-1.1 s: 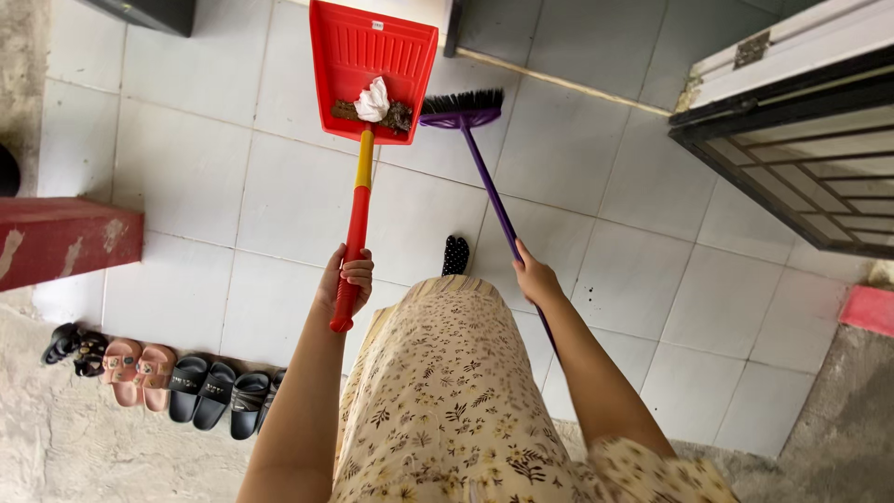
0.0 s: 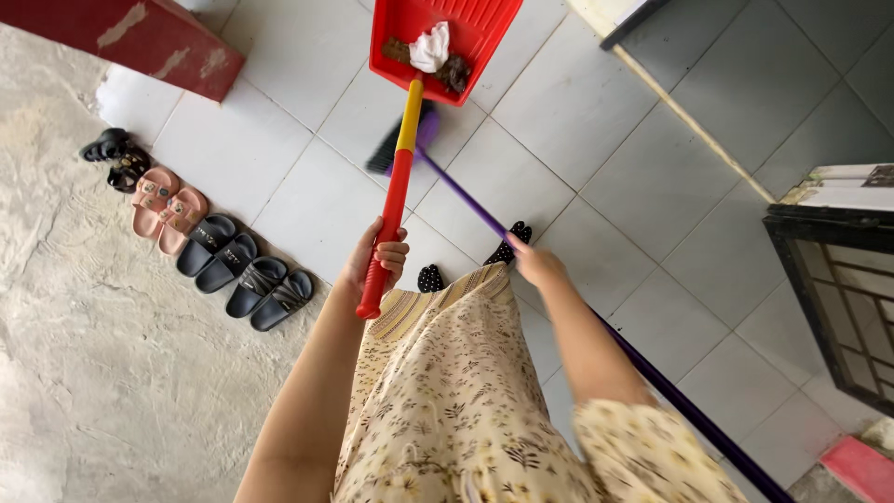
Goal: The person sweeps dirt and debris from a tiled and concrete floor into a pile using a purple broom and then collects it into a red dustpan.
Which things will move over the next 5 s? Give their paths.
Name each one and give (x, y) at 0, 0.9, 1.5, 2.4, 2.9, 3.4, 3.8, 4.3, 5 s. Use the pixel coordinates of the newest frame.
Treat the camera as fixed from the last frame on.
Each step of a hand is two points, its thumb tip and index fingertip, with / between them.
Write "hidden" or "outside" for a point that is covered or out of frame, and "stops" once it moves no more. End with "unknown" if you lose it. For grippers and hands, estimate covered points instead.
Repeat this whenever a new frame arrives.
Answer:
red dustpan with long red and yellow handle: (422, 70) (357, 76) (441, 55) (512, 97) (535, 102) (583, 106) (576, 116) (563, 126) (527, 162)
purple broom with black bristles: (478, 210) (437, 242) (613, 199) (634, 198) (737, 257) (728, 307) (720, 294) (651, 333) (587, 292)
left hand: (382, 219)/(394, 236) (340, 215)/(356, 229) (395, 213)/(411, 229) (451, 233)/(465, 248) (460, 226)/(472, 241) (471, 230)/(481, 249) (464, 236)/(473, 256) (456, 234)/(464, 252) (436, 246)/(443, 264)
right hand: (525, 259)/(510, 238) (490, 271)/(482, 264) (666, 260)/(657, 241) (670, 278)/(667, 254) (744, 331)/(751, 312) (711, 384)/(723, 373) (694, 348)/(710, 343) (626, 425)/(638, 419) (558, 375)/(579, 358)

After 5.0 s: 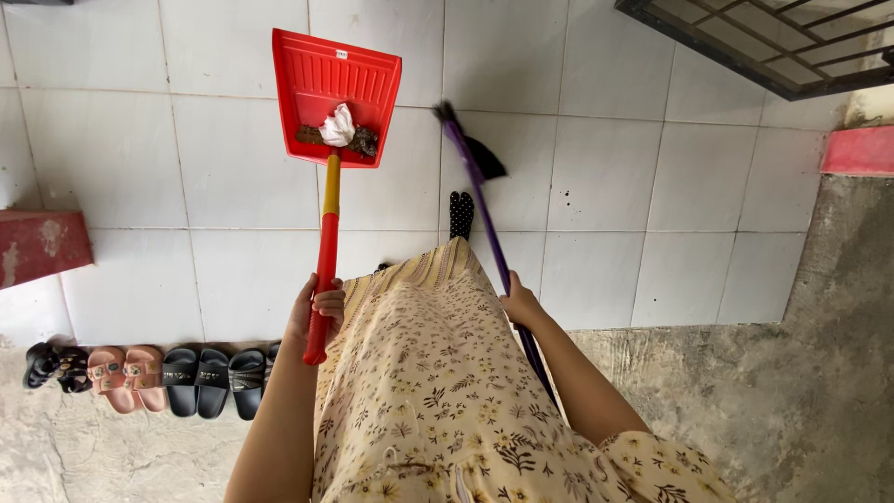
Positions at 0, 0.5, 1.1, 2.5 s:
red dustpan with long red and yellow handle: (335, 145) (297, 119) (243, 105) (231, 183)
purple broom with black bristles: (483, 212) (469, 153) (447, 173) (481, 176)
left hand: (315, 272)/(329, 284) (294, 270)/(310, 281) (279, 264)/(297, 271) (303, 304)/(319, 304)
right hand: (505, 298)/(516, 270) (480, 201)/(493, 175) (505, 235)/(498, 216) (552, 169)/(530, 167)

